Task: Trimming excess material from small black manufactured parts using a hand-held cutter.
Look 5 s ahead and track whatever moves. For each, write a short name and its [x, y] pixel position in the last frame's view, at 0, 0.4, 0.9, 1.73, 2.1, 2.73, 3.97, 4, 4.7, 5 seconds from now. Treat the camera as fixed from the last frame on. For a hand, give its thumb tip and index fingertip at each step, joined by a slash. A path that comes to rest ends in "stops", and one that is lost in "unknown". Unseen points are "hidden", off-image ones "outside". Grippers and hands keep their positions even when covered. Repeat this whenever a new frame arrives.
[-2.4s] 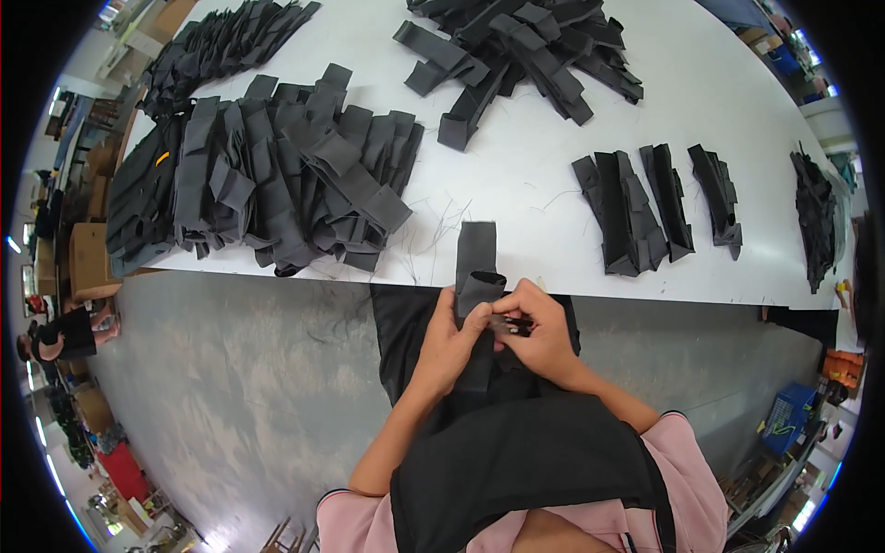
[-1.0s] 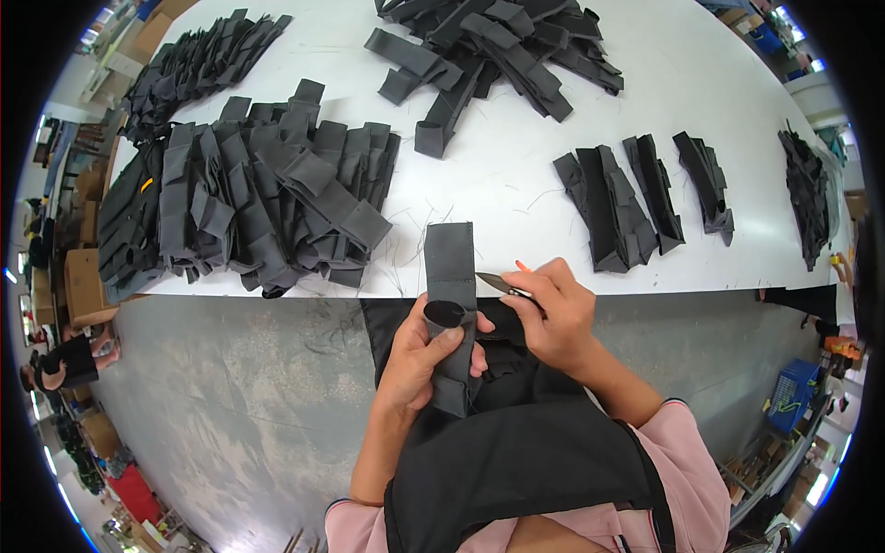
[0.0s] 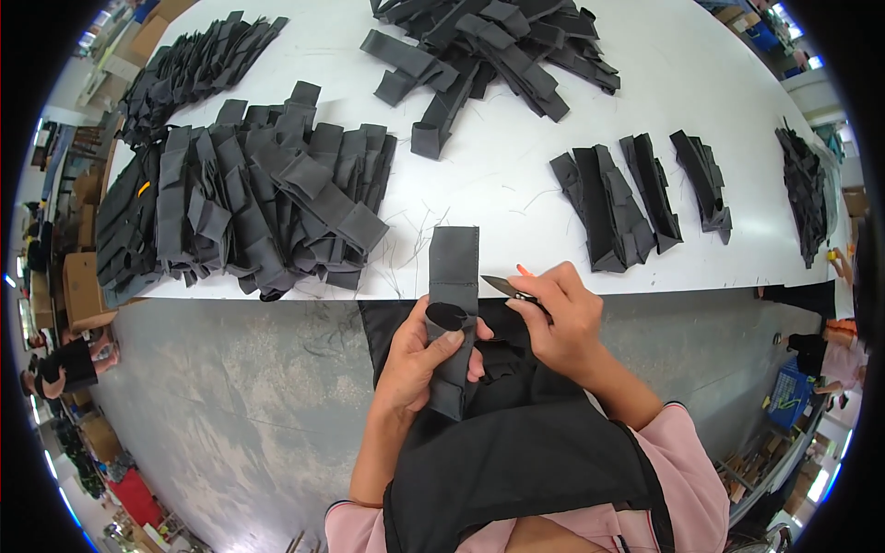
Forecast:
black webbing strap with loops: [452, 317] [450, 317] [459, 310] [468, 313] [471, 316] [409, 292] [404, 290] [404, 291] [393, 287] [389, 284]
thread snips with orange cord: [517, 293] [522, 289] [553, 281] [492, 298] [490, 298] [492, 326] [489, 349] [489, 349] [484, 347] [479, 349]
left hand: [464, 329]/[464, 306] [457, 334]/[462, 310] [468, 327]/[454, 287] [480, 337]/[468, 296] [479, 333]/[467, 296] [397, 283]/[408, 265] [376, 264]/[396, 253] [375, 264]/[396, 253] unknown
right hand: [514, 304]/[516, 282] [508, 301]/[513, 280] [517, 285]/[523, 281] [503, 309]/[486, 283] [504, 300]/[487, 282] [498, 332]/[488, 309] [482, 360]/[474, 338] [483, 360]/[474, 339] [498, 356]/[481, 337] [492, 358]/[474, 340]

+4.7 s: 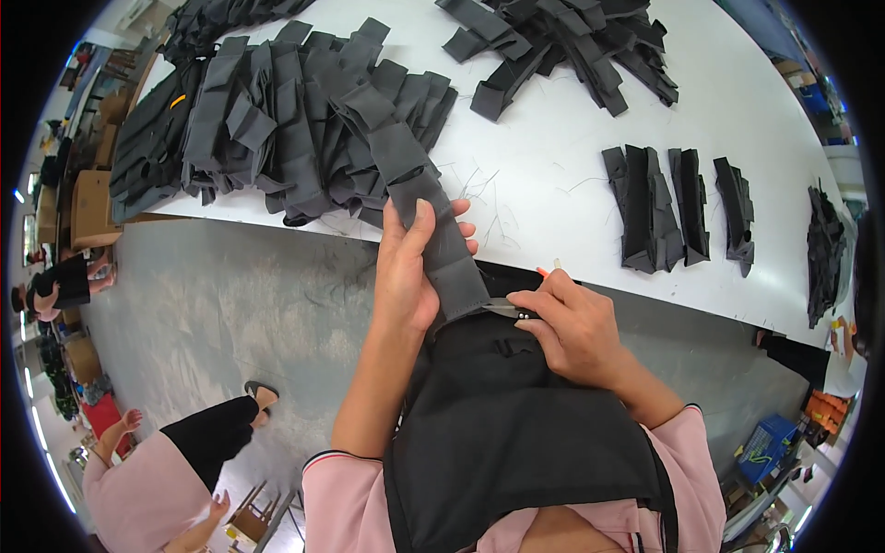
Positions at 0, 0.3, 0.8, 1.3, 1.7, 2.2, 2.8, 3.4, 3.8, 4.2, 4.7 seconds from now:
black webbing strap with loops: [436, 231] [432, 227] [440, 226] [448, 224] [444, 219] [442, 195] [440, 191] [448, 200] [456, 191] [479, 182] [490, 168]
thread snips with orange cord: [517, 311] [512, 312] [487, 323] [493, 321] [506, 278] [503, 302] [537, 263] [523, 278] [523, 277] [512, 280] [500, 284]
right hand: [528, 324]/[518, 299] [521, 325]/[512, 301] [496, 333]/[488, 313] [503, 331]/[493, 311] [492, 295]/[488, 262] [512, 291]/[501, 291] [531, 273]/[537, 245] [528, 288]/[524, 265] [531, 292]/[528, 270] [521, 288]/[529, 270] [501, 286]/[501, 264]

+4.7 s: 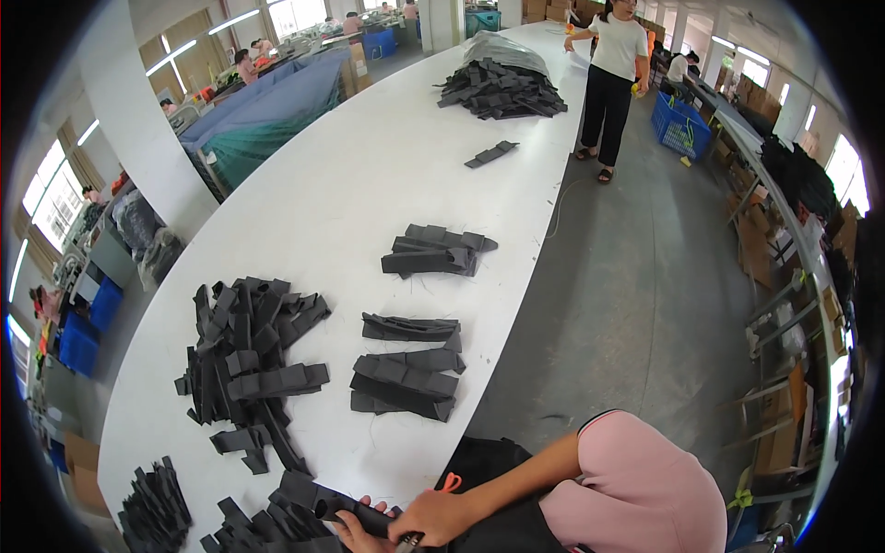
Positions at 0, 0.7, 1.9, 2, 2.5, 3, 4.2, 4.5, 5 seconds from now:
black webbing strap with loops: [339, 507] [328, 503] [338, 497] [338, 497] [334, 504] [334, 514] [357, 523] [365, 523] [398, 524]
thread snips with orange cord: [411, 541] hidden [402, 518] [400, 522] [403, 526] [401, 509] [403, 527] [392, 506] [369, 468]
left hand: [343, 509]/[330, 502] [337, 506]/[329, 501] [340, 502]/[342, 491] [343, 503]/[343, 491] [336, 506]/[331, 499] [328, 521]/[334, 512] [341, 529]/[358, 511] [347, 534]/[364, 512] [409, 538]/[386, 524]
right hand: [411, 541]/[397, 535] outside/[397, 546] [405, 523]/[392, 519] [403, 525]/[389, 521] [411, 526]/[405, 524] [407, 522]/[384, 507] [417, 522]/[400, 523] [403, 512]/[381, 510] [359, 484]/[367, 489]

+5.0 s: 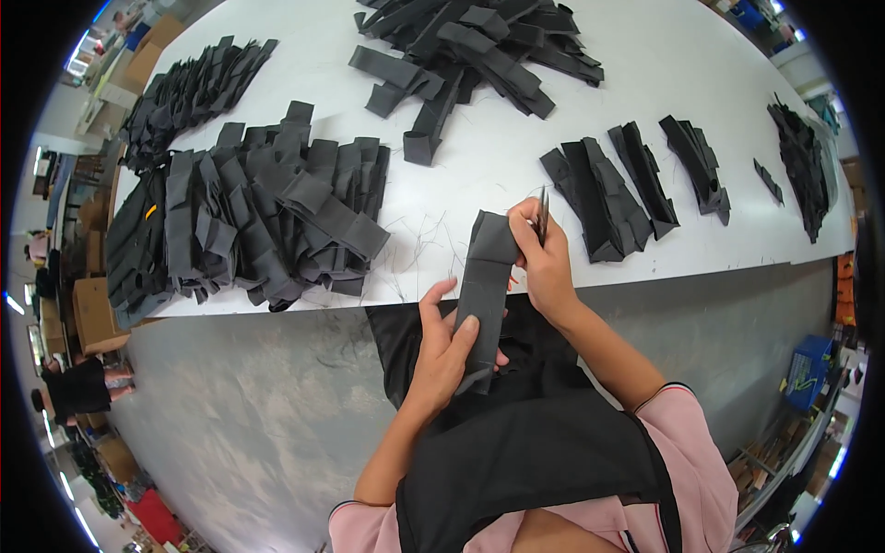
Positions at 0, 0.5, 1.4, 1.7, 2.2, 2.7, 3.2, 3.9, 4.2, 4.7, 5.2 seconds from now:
black webbing strap with loops: [484, 296] [478, 333] [460, 331] [459, 331] [469, 329] [458, 325] [448, 298] [450, 288] [441, 288] [452, 286] [454, 267]
thread snips with orange cord: [543, 221] [481, 253] [514, 311] [510, 313] [501, 307] [519, 285] [480, 263] [476, 241] [531, 324] [509, 312] [499, 246]
left hand: [473, 318]/[459, 280] [496, 336]/[477, 310] [470, 328]/[467, 306] [469, 333]/[464, 315] [488, 343]/[475, 315] [465, 326]/[449, 323] [431, 314]/[447, 302] [447, 289]/[442, 285] [412, 251]/[414, 270] [430, 249]/[420, 247] [479, 283]/[467, 261]
right hand: [512, 222]/[510, 235] [464, 271]/[460, 271] [511, 320]/[508, 301] [511, 321]/[514, 306] [499, 319]/[505, 301] [497, 297]/[503, 291] [462, 277]/[457, 268] [466, 253]/[460, 256] [504, 335]/[498, 318] [483, 319]/[490, 307] [479, 258]/[482, 257]

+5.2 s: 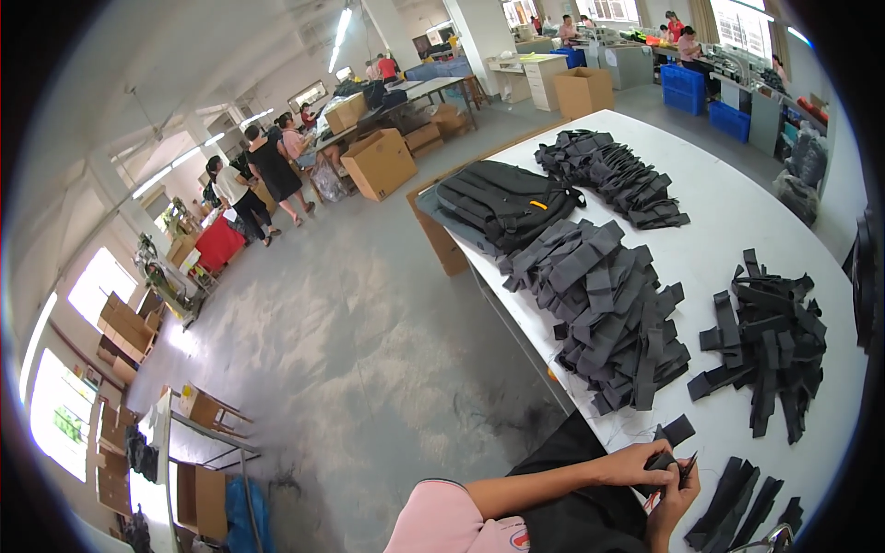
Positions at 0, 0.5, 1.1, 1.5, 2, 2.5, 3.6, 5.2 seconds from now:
black webbing strap with loops: [664, 456] [647, 434] [643, 446] [642, 449] [643, 456] [638, 470] [631, 477] [639, 473]
thread snips with orange cord: [687, 470] [668, 458] [661, 473] [661, 475] [655, 474] [659, 482] [652, 482] [645, 493]
left hand: [669, 473]/[667, 461] [645, 447]/[643, 441] [643, 452]/[644, 451] [642, 457]/[643, 454] [639, 469]/[642, 466] [631, 481]/[634, 478] [623, 490]/[620, 487] [634, 489]/[636, 485]
right hand: [676, 465]/[676, 467] [655, 451]/[665, 441] [656, 476]/[669, 462] [655, 480]/[667, 466] [653, 481]/[664, 465] [658, 492]/[667, 476] [661, 495]/[662, 481] [638, 502]/[657, 479]

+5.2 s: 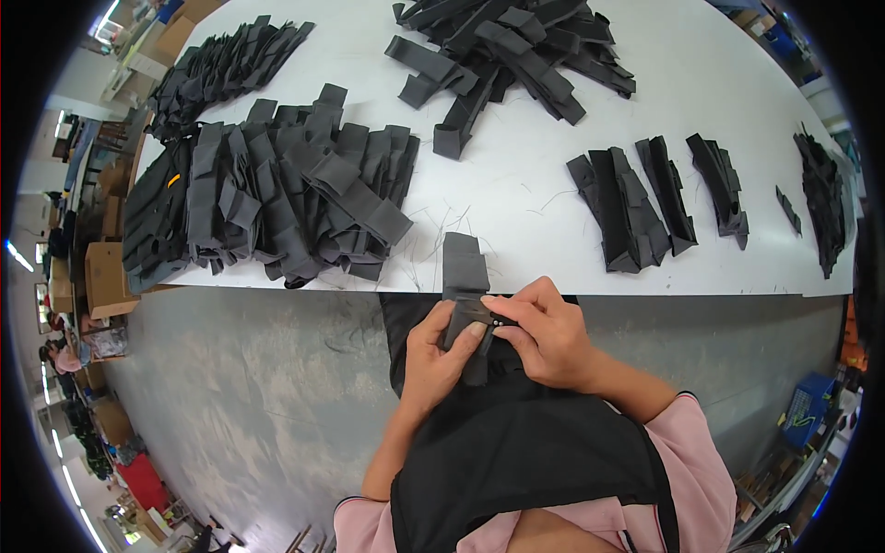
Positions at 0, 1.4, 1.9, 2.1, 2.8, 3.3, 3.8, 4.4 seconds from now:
black webbing strap with loops: [467, 304] [473, 305] [479, 309] [483, 321] [466, 311] [468, 314] stops
thread snips with orange cord: [496, 321] [532, 312] [533, 331] [514, 306] [522, 323] [517, 324] [514, 325] [526, 326]
left hand: [481, 326]/[480, 316] [482, 319]/[480, 307] [474, 308]/[481, 299] [458, 311]/[480, 307] [453, 285]/[444, 318] [454, 286]/[460, 298] stops
right hand: [503, 330]/[488, 301] [534, 317]/[526, 291] [523, 337]/[507, 295] [499, 316]/[493, 297] [519, 334]/[519, 310] [515, 333]/[515, 314] [514, 336]/[514, 312] [522, 333]/[524, 311]

